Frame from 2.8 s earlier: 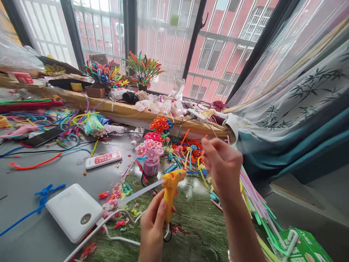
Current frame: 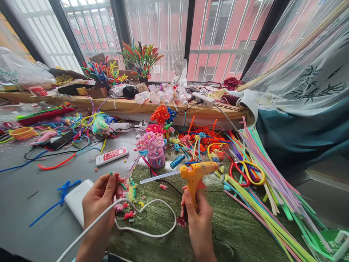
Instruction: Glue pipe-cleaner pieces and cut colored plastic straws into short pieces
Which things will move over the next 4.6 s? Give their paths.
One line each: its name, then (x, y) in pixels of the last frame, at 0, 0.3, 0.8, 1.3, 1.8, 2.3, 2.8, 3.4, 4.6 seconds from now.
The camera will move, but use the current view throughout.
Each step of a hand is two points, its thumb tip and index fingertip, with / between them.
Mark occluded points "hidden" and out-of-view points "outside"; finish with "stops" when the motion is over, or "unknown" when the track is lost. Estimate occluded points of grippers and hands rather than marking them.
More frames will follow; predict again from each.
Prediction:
yellow hot glue gun: (194, 175) (193, 174) (195, 173) (183, 175) (180, 178) (178, 179) (171, 179) (176, 178) (179, 179)
short teal pipe-cleaner piece: (114, 176) (116, 174) (133, 176) (150, 184) (142, 184) (141, 185) (138, 190) (141, 190) (141, 190)
left hand: (118, 176)/(116, 176) (121, 175)/(120, 176) (134, 182)/(131, 193) (141, 189)/(145, 189) (125, 184)/(131, 178) (121, 180)/(124, 183) (143, 188)/(142, 190) (146, 193)/(144, 184) (151, 191)/(148, 190)
right hand: (186, 191)/(182, 193) (186, 191)/(183, 193) (180, 186)/(181, 189) (158, 183)/(157, 178) (153, 184)/(154, 188) (151, 185)/(152, 194) (147, 187)/(148, 199) (150, 187)/(151, 196) (152, 188)/(154, 196)

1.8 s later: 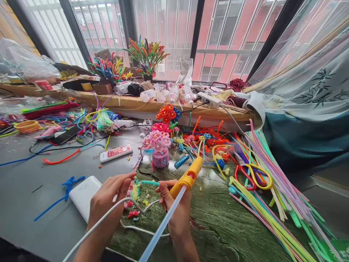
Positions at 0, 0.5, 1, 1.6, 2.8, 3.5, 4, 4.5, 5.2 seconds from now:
yellow hot glue gun: (188, 178) (186, 179) (178, 178) (184, 178) (187, 179) (191, 179) (185, 181) (185, 188) (186, 180)
left hand: (132, 182)/(138, 176) (128, 178)/(131, 181) (150, 186)/(148, 189) (153, 192)/(151, 182) (158, 190)/(155, 188) (125, 178)/(127, 185) (156, 190)/(153, 190) (145, 187)/(146, 191) (147, 184)/(146, 192)
right hand: (161, 183)/(161, 187) (159, 184)/(159, 193) (155, 186)/(155, 198) (157, 185)/(158, 195) (160, 187)/(161, 195) (163, 186)/(164, 192) (155, 191)/(156, 192) (155, 193)/(156, 198) (156, 191)/(158, 189)

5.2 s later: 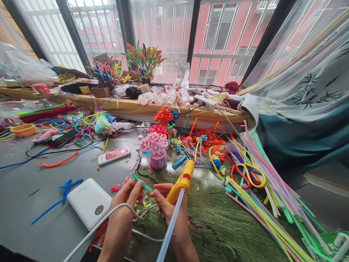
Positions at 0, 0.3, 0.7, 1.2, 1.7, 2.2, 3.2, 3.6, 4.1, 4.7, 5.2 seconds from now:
yellow hot glue gun: (184, 180) (182, 182) (172, 199) (171, 198) (172, 198) (172, 198) (173, 198) (174, 198) (187, 188) (197, 167) (198, 170)
short teal pipe-cleaner piece: (142, 183) (140, 171) (152, 172) (173, 185) (172, 183) (173, 185) (172, 189) (173, 189) (188, 181) (201, 157) (200, 159)
left hand: (145, 184)/(145, 192) (141, 179)/(141, 182) (147, 180)/(145, 180) (166, 190)/(170, 189) (160, 190)/(171, 189) (160, 189)/(169, 190) (160, 191)/(170, 193) (160, 190)/(171, 192) (178, 180)/(186, 185) (194, 162)/(196, 159) (195, 161)/(197, 162)
right hand: (155, 191)/(156, 190) (164, 192)/(169, 204) (180, 207)/(181, 214) (189, 204)/(185, 211) (190, 205)/(186, 211) (190, 205)/(186, 212) (192, 212)/(187, 213) (192, 209)/(188, 213) (203, 198)/(198, 202) (210, 174)/(207, 178) (210, 176)/(207, 181)

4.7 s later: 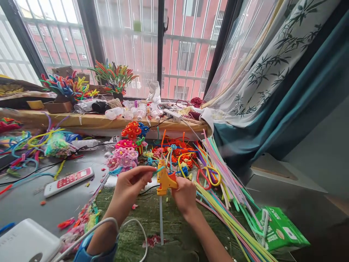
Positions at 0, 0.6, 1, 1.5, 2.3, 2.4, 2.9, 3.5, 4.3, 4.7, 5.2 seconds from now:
left hand: (153, 175)/(156, 173) (156, 174)/(160, 174) (154, 176)/(162, 175) (154, 177)/(162, 176) (156, 177)/(160, 176) (155, 176)/(158, 173) (158, 178)/(160, 177) (160, 179)/(163, 179) (160, 180)/(164, 182) stops
right hand: (177, 184)/(174, 189) (176, 186)/(174, 192) (177, 187)/(174, 192) (177, 186)/(174, 192) (179, 186)/(177, 191) (179, 186)/(177, 192) (180, 185)/(178, 190) (182, 185)/(178, 187) (185, 181)/(180, 188) stops

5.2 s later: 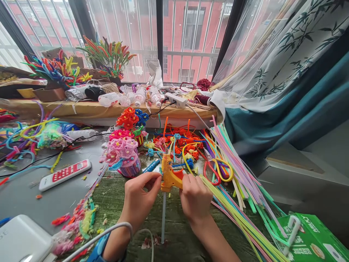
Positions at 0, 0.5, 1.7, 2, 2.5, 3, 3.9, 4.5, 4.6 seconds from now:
yellow hot glue gun: (168, 175) (167, 176) (166, 179) (166, 180) (166, 180) (164, 181) stops
short teal pipe-cleaner piece: (161, 171) (160, 173) (158, 177) (161, 181) stops
left hand: (161, 178)/(163, 181) (161, 178)/(164, 181) (158, 181)/(161, 180) (156, 179)/(161, 181) (157, 178)/(161, 180) (156, 180)/(158, 180) stops
right hand: (189, 177)/(184, 186) (189, 178)/(183, 187) (188, 183)/(182, 188) (187, 182)/(182, 188) (186, 178)/(182, 189) (184, 177)/(181, 190) (184, 178)/(180, 191) stops

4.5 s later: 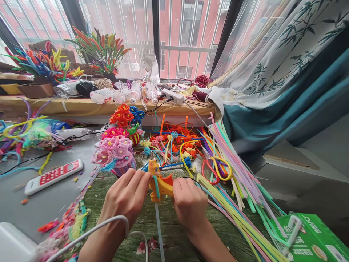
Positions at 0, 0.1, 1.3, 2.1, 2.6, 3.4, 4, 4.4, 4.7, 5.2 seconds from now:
yellow hot glue gun: (158, 183) (157, 183) (152, 189) (182, 167) (181, 172) (184, 181) (183, 184) (182, 184) (178, 186) (174, 189)
short teal pipe-cleaner piece: (156, 186) (156, 185) (143, 179) (132, 177) (147, 179) (150, 179) (147, 184) (155, 182) (156, 181) (157, 179)
left hand: (151, 181)/(151, 180) (150, 181)/(151, 180) (142, 173)/(143, 172) (147, 175)/(146, 176) (161, 180)/(159, 180) (159, 179)/(157, 183) (152, 185)/(152, 190) (153, 184)/(153, 189) (152, 182)/(153, 188) (153, 182)/(155, 184)
right hand: (180, 181)/(176, 194) (180, 181)/(176, 194) (175, 184)/(172, 198) (168, 177)/(171, 189) (162, 186)/(160, 190) (162, 184)/(161, 189) (162, 185)/(161, 192) (163, 183)/(163, 188) (163, 186)/(164, 186) (166, 188)/(172, 196)

